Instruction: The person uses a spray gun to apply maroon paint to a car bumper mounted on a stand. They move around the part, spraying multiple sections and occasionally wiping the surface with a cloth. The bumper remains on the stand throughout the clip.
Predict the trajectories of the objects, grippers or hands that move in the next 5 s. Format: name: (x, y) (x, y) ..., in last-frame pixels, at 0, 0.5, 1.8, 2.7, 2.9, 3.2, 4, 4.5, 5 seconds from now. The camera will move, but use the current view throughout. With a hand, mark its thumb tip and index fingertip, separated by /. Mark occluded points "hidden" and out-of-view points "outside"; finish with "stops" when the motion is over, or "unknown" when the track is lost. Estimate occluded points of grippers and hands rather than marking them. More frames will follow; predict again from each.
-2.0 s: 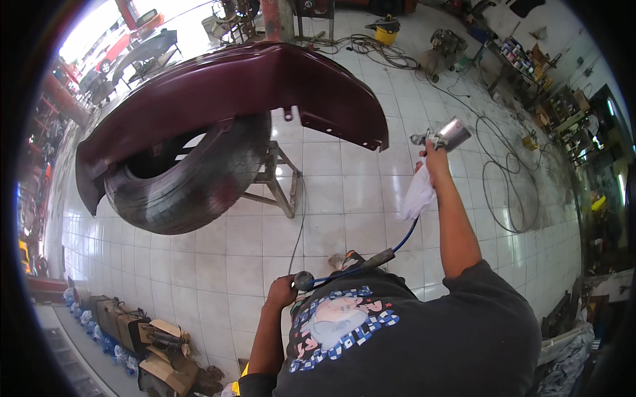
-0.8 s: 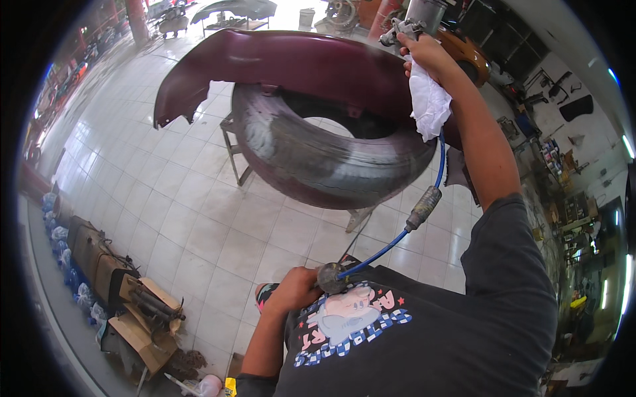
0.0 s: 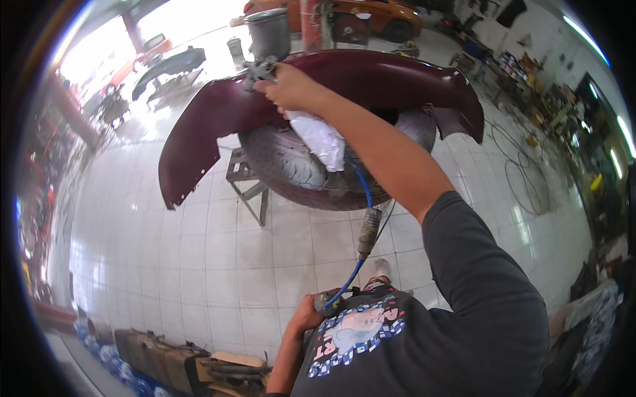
metal spray gun with paint cup: (264, 62) (454, 63) (505, 121) (306, 82) (232, 113) (217, 82) (154, 208) (177, 141) (212, 134)
blue air hose with inline filter: (363, 258) (442, 216) (462, 214) (352, 263) (332, 271) (305, 262) (245, 294) (246, 279) (239, 257)
white cloth: (320, 139) (461, 130) (492, 164) (337, 178) (292, 193) (264, 174) (196, 259) (213, 227) (232, 230)
left hand: (336, 308)/(340, 297) (373, 269)/(376, 266) (398, 248)/(398, 247) (327, 304)/(327, 283) (322, 303)/(325, 286) (323, 295)/(329, 288) (283, 307)/(288, 301) (278, 294)/(284, 285) (250, 317)/(252, 310)
right hand: (253, 87)/(259, 84) (443, 74)/(443, 75) (495, 125)/(494, 128) (294, 113)/(298, 94) (231, 144)/(231, 132) (215, 115)/(219, 86) (162, 233)/(156, 211) (179, 172)/(179, 145) (206, 167)/(214, 137)

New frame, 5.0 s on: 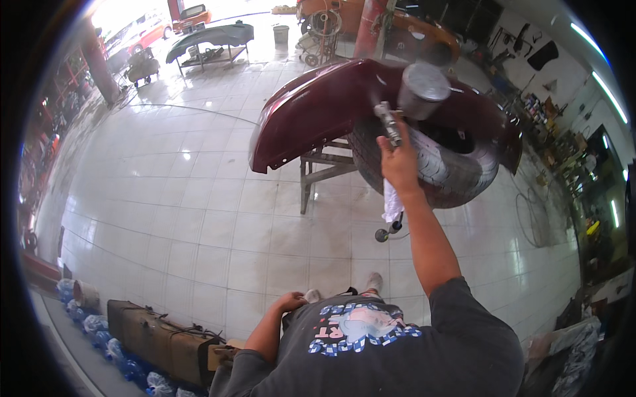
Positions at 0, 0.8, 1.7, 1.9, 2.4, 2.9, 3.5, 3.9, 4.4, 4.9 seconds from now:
metal spray gun with paint cup: (399, 111) (360, 98) (367, 128) (404, 133) (294, 182) (425, 120) (521, 141) (539, 163) (491, 143) (430, 134)
blue air hose with inline filter: (395, 227) hidden (386, 251) (393, 245) (399, 247) (424, 236) (487, 219) (496, 225) (475, 229) (439, 236)
white cloth: (392, 201) (361, 198) (370, 219) (386, 221) (326, 258) (417, 200) (501, 186) (514, 190) (476, 197) (429, 212)
left hand: (308, 302)/(305, 295) (284, 317)/(283, 313) (275, 322)/(275, 319) (280, 306)/(279, 303) (270, 325)/(267, 322) (284, 307)/(282, 305) (329, 288)/(326, 285) (344, 276)/(341, 272) (333, 279)/(331, 276) (296, 304)/(297, 302)
right hand: (379, 136)/(397, 113) (342, 125)/(356, 103) (352, 155)/(362, 135) (381, 151)/(399, 134) (288, 209)/(292, 188) (411, 130)/(416, 122) (513, 140)/(508, 149) (530, 157)/(533, 161) (485, 146)/(477, 144) (422, 148)/(418, 142)

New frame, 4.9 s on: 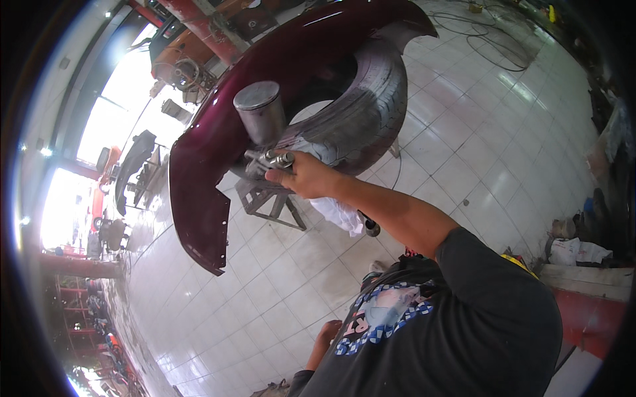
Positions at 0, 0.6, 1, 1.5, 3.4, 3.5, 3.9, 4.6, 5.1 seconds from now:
metal spray gun with paint cup: (266, 147) (374, 35) (415, 12) (386, 24) (457, 39) (457, 41) (460, 35) (461, 26) (453, 14)
blue air hose with inline filter: (371, 227) (433, 147) (452, 116) (449, 129) (480, 114) (480, 115) (486, 96) (493, 88) (497, 63)
white cloth: (339, 214) (408, 105) (436, 68) (418, 83) (466, 80) (466, 81) (469, 72) (478, 62) (479, 50)
left hand: (341, 321)/(342, 317) (348, 272)/(348, 267) (368, 260)/(366, 256) (368, 281)/(366, 281) (392, 238)/(391, 235) (392, 240)/(391, 236) (398, 238)/(399, 232) (414, 209)/(414, 206) (442, 188)/(439, 189)
right hand: (266, 176)/(268, 163) (364, 49)/(366, 43) (406, 20)/(408, 26) (376, 33)/(379, 36) (451, 45)/(452, 51) (452, 45)/(454, 51) (453, 37)/(454, 44) (456, 28)/(456, 36) (452, 16)/(447, 21)

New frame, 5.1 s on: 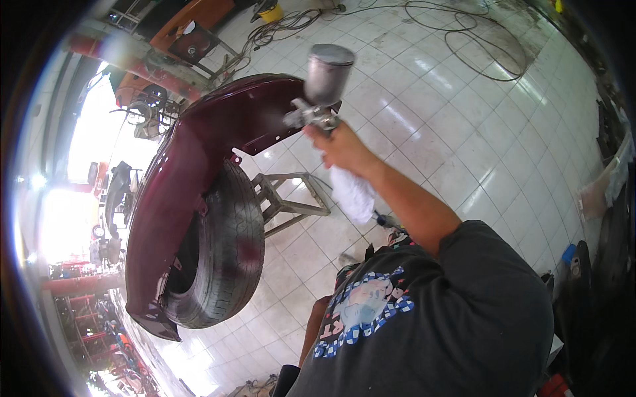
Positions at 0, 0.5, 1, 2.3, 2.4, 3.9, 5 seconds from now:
metal spray gun with paint cup: (318, 107) (357, 94) (334, 89) (393, 180) (385, 184) (330, 126) (409, 192)
blue air hose with inline filter: (384, 220) (405, 203) (392, 203) (379, 171) (375, 169) (395, 141) (430, 139)
white cloth: (353, 196) (383, 168) (363, 170) (397, 211) (393, 214) (371, 128) (430, 172)
left hand: (330, 300)/(332, 296) (332, 297)/(332, 294) (337, 287)/(339, 284) (386, 289)/(360, 281) (385, 290)/(360, 282) (370, 276)/(345, 268) (390, 268)/(376, 273)
right hand: (303, 129)/(304, 130) (343, 110)/(345, 116) (317, 105)/(318, 105) (386, 188)/(389, 181) (381, 193)/(383, 186) (346, 134)/(333, 128) (421, 194)/(412, 190)

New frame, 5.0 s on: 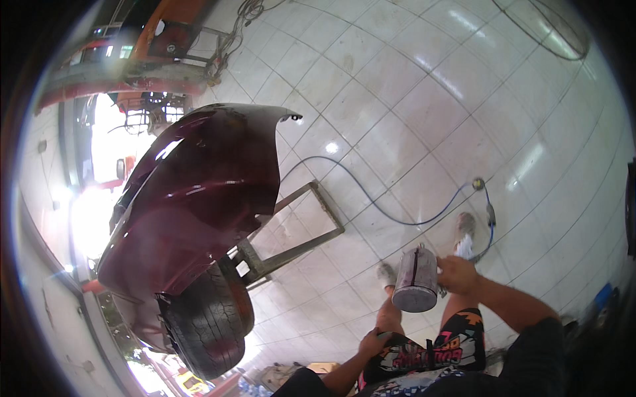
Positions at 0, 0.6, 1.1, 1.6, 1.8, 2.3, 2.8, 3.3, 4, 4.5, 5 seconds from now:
metal spray gun with paint cup: (422, 278) (456, 233) (419, 93) outside outside (197, 7) (169, 41) (154, 102) (139, 172) (143, 198) (144, 232)
blue air hose with inline filter: (477, 186) (504, 177) (452, 43) (258, 68) (239, 40) (217, 31) (189, 50) (178, 118) (158, 183) (155, 208) (166, 243)
white cloth: (464, 247) (506, 208) (469, 58) outside outside outside (185, 14) hidden hidden hidden hidden
left hand: (391, 334)/(378, 330) (419, 358)/(413, 349) (452, 272)/(446, 273) (424, 130)/(426, 139) (336, 32)/(339, 35) outside (205, 17)/(207, 17) (182, 70)/(183, 72) (155, 144)/(157, 146) (152, 172)/(154, 172) (149, 211)/(150, 212)
right hand: (440, 281)/(428, 278) (485, 256)/(466, 244) (447, 109)/(424, 96) outside outside (200, 3)/(212, 3) (171, 38)/(180, 37) (155, 96)/(158, 98) (139, 168)/(143, 168) (142, 194)/(145, 193) (143, 230)/(147, 229)

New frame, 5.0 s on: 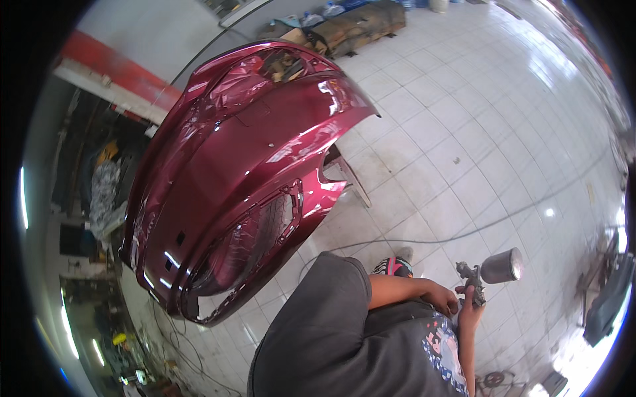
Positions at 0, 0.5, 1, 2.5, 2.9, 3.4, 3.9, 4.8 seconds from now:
metal spray gun with paint cup: (479, 277) (503, 176) (503, 128) (461, 48) (462, 55) (489, 128) (508, 218) (413, 336)
blue air hose with inline filter: (348, 246) (410, 198) (426, 153) (479, 49) (481, 54) (500, 89) (493, 123) (406, 261)
left hand: (446, 318)/(444, 315) (499, 234)/(495, 233) (514, 177)/(513, 177) (493, 66)/(491, 66) (495, 75)/(493, 74) (510, 143)/(505, 142) (507, 196)/(498, 193) (449, 289)/(433, 283)
right hand: (471, 285)/(467, 282) (503, 191)/(497, 192) (505, 137)/(501, 137) (467, 48)/(463, 52) (469, 57)/(465, 60) (505, 128)/(492, 130) (526, 207)/(511, 216) (436, 330)/(417, 333)

